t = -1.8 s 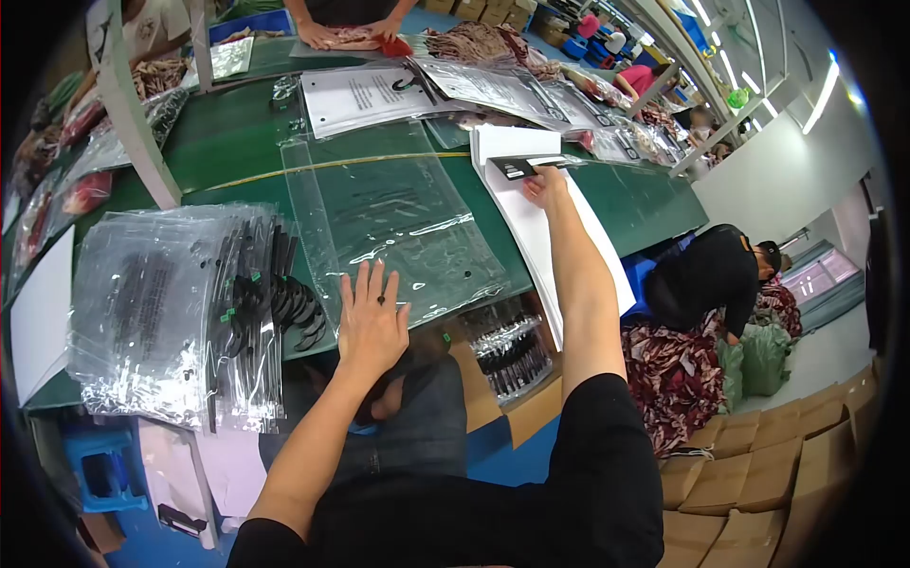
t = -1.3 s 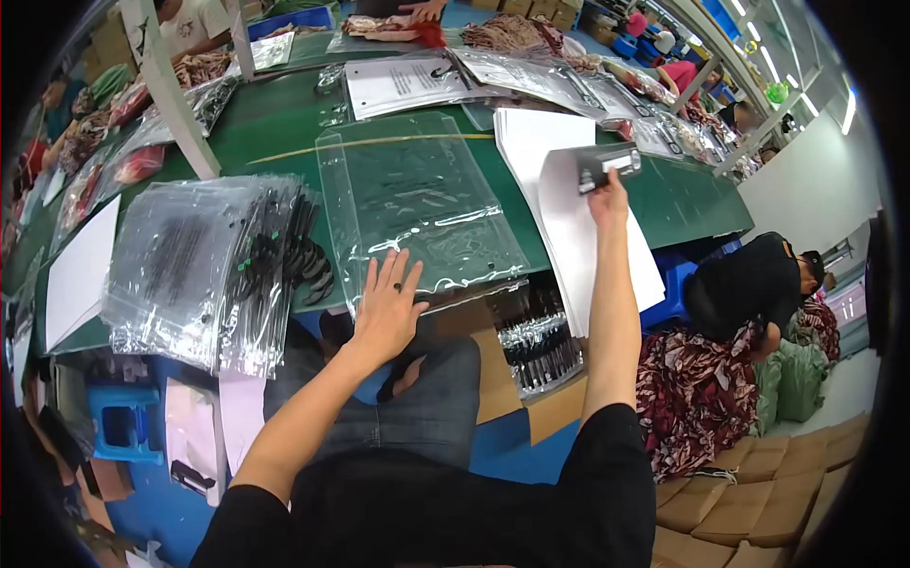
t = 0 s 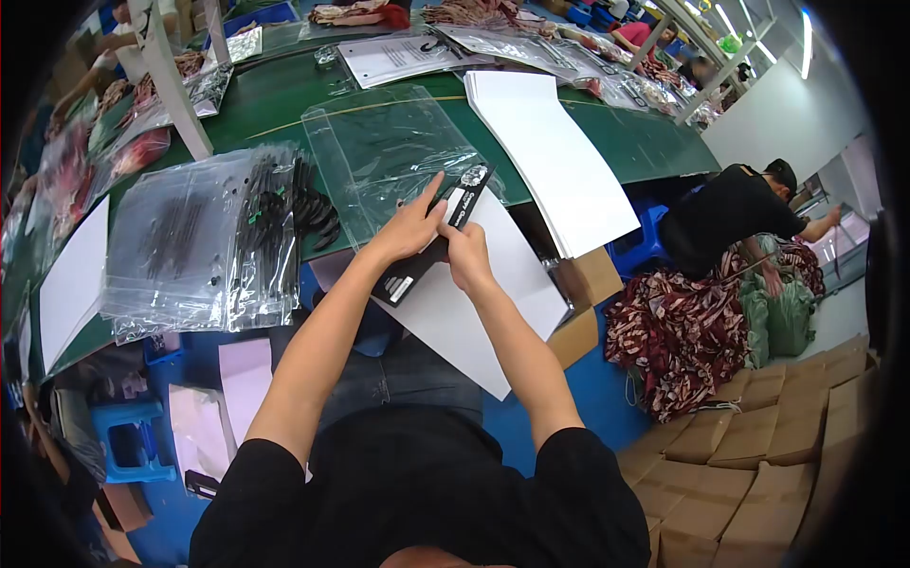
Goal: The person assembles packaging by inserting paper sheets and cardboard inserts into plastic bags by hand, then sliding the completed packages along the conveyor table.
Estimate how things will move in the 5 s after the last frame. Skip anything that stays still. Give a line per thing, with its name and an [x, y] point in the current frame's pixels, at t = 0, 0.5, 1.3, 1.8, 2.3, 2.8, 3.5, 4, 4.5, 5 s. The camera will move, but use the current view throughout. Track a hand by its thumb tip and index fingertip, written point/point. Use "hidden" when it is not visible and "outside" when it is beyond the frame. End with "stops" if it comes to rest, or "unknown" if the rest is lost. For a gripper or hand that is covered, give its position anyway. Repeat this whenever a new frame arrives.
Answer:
clear plastic bag: [394, 159] [385, 161] [355, 152] [356, 146] [368, 147] [387, 148] [395, 160] [390, 153] [393, 154] [399, 165]
white insert sheet with black header: [476, 291] [471, 280] [438, 282] [418, 268] [450, 282] [431, 286] [414, 237] [404, 189] [414, 193] [400, 168]
left hand: [444, 205]/[439, 175] [439, 222]/[434, 185] [393, 274]/[385, 238] [371, 300]/[367, 274] [417, 283]/[426, 264] [404, 256]/[410, 228] [380, 245]/[405, 232] [403, 256]/[413, 234] [402, 256]/[411, 232] [398, 273]/[405, 248]
right hand: [440, 228]/[434, 229] [449, 211]/[441, 216] [403, 213]/[408, 205] [393, 201]/[396, 195] [393, 189]/[403, 189] [395, 197]/[408, 198] [374, 151]/[389, 156] [375, 91]/[374, 103] [388, 106]/[394, 109] [385, 105]/[387, 103]

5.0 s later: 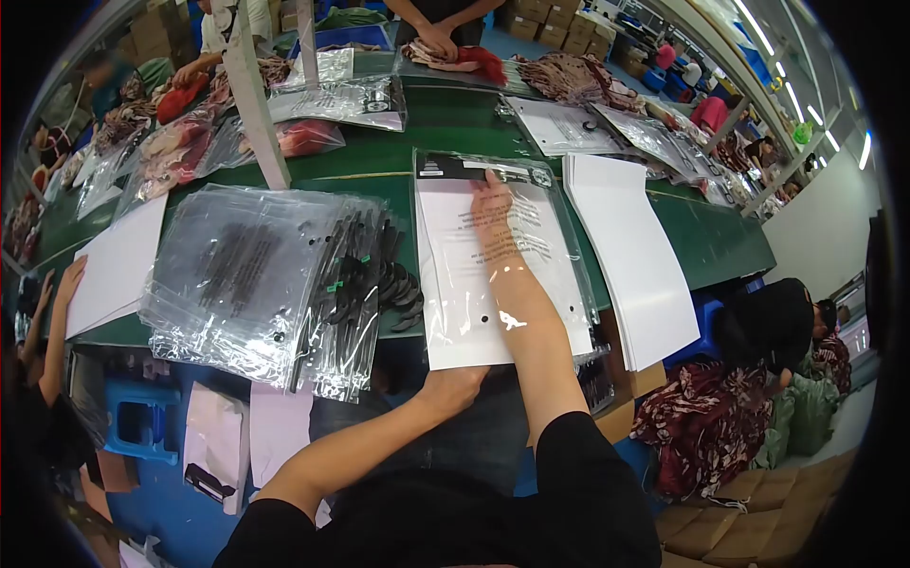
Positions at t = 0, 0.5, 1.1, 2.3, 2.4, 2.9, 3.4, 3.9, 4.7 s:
clear plastic bag: [498, 256] [499, 256] [518, 273] [527, 114] [524, 114] [514, 121] [517, 120] [606, 163] [606, 163]
white insert sheet with black header: [498, 258] [496, 256] [515, 273] [530, 115] [526, 115] [517, 121] [519, 122] [609, 165] [609, 165]
left hand: [476, 369]/[489, 346] [487, 372]/[494, 356] [485, 383]/[495, 372] [414, 407]/[419, 394] [416, 403]/[421, 392] [417, 408]/[422, 398] [416, 425]/[421, 413] [424, 465]/[429, 461] [405, 468]/[411, 455]
right hand: [484, 173]/[486, 171] [470, 203]/[464, 197] [599, 266]/[589, 266] [537, 133]/[543, 138] [537, 140]/[540, 144] [533, 149]/[532, 151] [511, 150]/[509, 155] [225, 198]/[225, 192] [299, 259]/[308, 249]

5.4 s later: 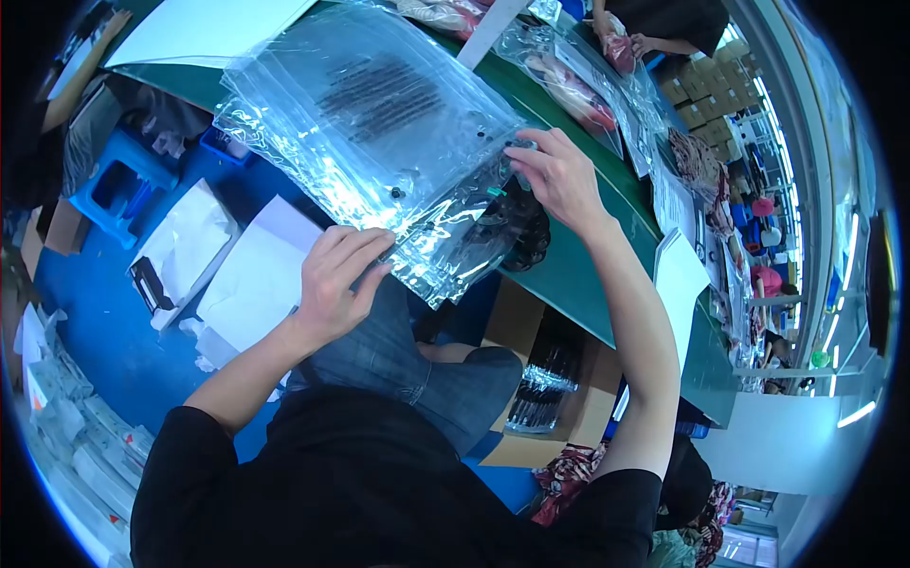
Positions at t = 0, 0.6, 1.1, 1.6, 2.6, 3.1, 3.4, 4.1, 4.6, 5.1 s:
clear plastic bag: [377, 121] [385, 111] [648, 238] [606, 254] [596, 257] [596, 258] [591, 262] [581, 280] stops
left hand: [387, 269]/[388, 241] [380, 225]/[374, 164] [542, 123]/[599, 130] [623, 140]/[646, 147] [559, 327]/[583, 324] [559, 303]/[578, 295] [563, 301]/[577, 294] stops
right hand: [529, 166]/[517, 145] [566, 62]/[558, 55] [793, 333]/[794, 317] [626, 368]/[627, 364] [592, 371]/[595, 364] [590, 371]/[591, 363] [634, 435]/[636, 424] outside/[638, 520] outside/[630, 523] [623, 561]/[636, 517]

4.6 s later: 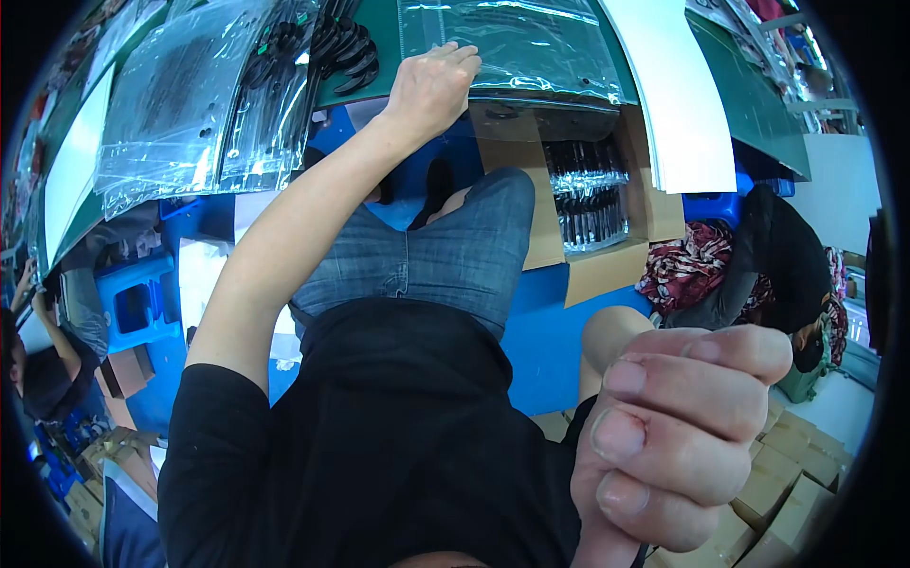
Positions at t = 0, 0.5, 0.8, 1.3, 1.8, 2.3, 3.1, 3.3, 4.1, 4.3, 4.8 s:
clear plastic bag: [508, 50] [510, 48] [511, 46] [499, 23] outside outside [483, 0] outside outside outside outside
right hand: outside/[607, 467] outside/[628, 448] outside/[632, 474] [499, 93]/[494, 83] [522, 36]/[547, 10] [531, 25]/[555, 17] [534, 29]/[543, 9] [537, 64]/[536, 32] outside outside outside

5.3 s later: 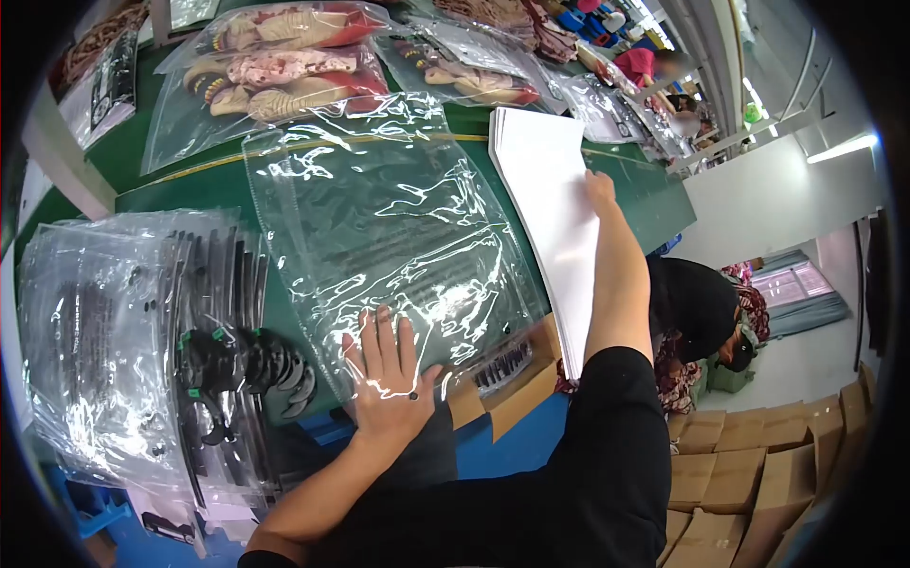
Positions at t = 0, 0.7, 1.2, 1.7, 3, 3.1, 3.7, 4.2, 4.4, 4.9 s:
clear plastic bag: [391, 241] [403, 243] [399, 246] [389, 257] [392, 278] [395, 276] [428, 305] [457, 322] [447, 315] [429, 331]
white insert sheet with black header: [555, 220] [543, 227] [543, 226] [574, 215] [579, 255] [587, 262] [581, 290] [504, 409] [449, 411] [453, 378]
left hand: [434, 372]/[402, 324] [432, 369]/[402, 323] [434, 368]/[404, 323] [433, 367]/[400, 324] [427, 372]/[393, 325] [426, 371]/[395, 326] [494, 347]/[465, 307] [516, 319]/[515, 293] [517, 327]/[511, 305] [503, 380]/[488, 334]
right hand: [584, 168]/[595, 171] [587, 175]/[588, 191] [570, 163]/[589, 164] [472, 139]/[496, 142] [557, 173]/[556, 176] [559, 181]/[558, 185] [619, 246]/[611, 238] [497, 462]/[493, 447] [477, 437]/[477, 422] [481, 351]/[476, 350]

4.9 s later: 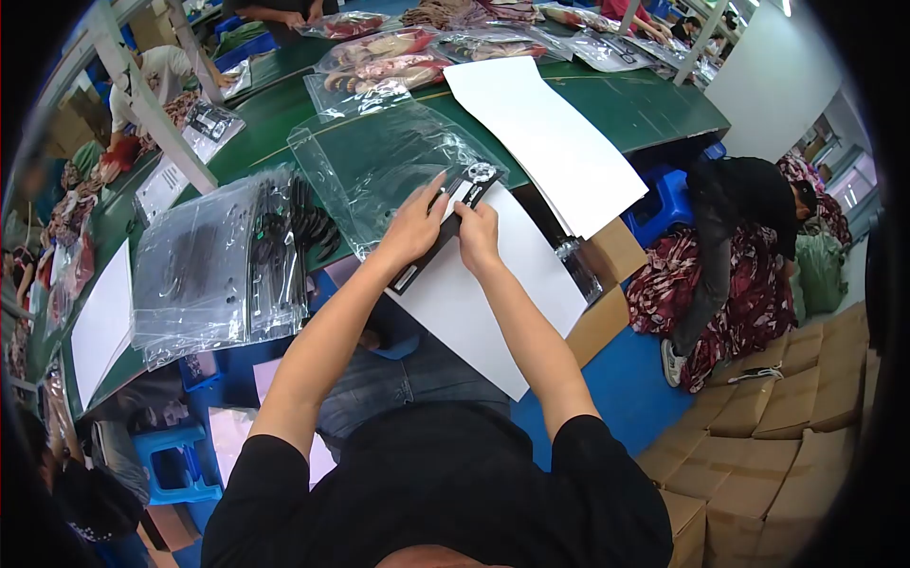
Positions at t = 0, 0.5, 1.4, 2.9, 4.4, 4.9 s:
clear plastic bag: [387, 170] [376, 164] [364, 154] [395, 172] [391, 178] [421, 180]
white insert sheet with black header: [491, 284] [466, 270] [446, 258] [431, 212] [388, 176] [418, 179]
left hand: [447, 195]/[444, 181] [418, 251]/[396, 216] [417, 306]/[423, 284] [397, 259]/[412, 237] [402, 279]/[403, 263] [413, 300]/[417, 279]
right hand: [455, 204]/[450, 204] [426, 188]/[422, 192] [385, 178]/[388, 164] [381, 119]/[395, 123] [472, 159]/[478, 156] [494, 166]/[492, 160]

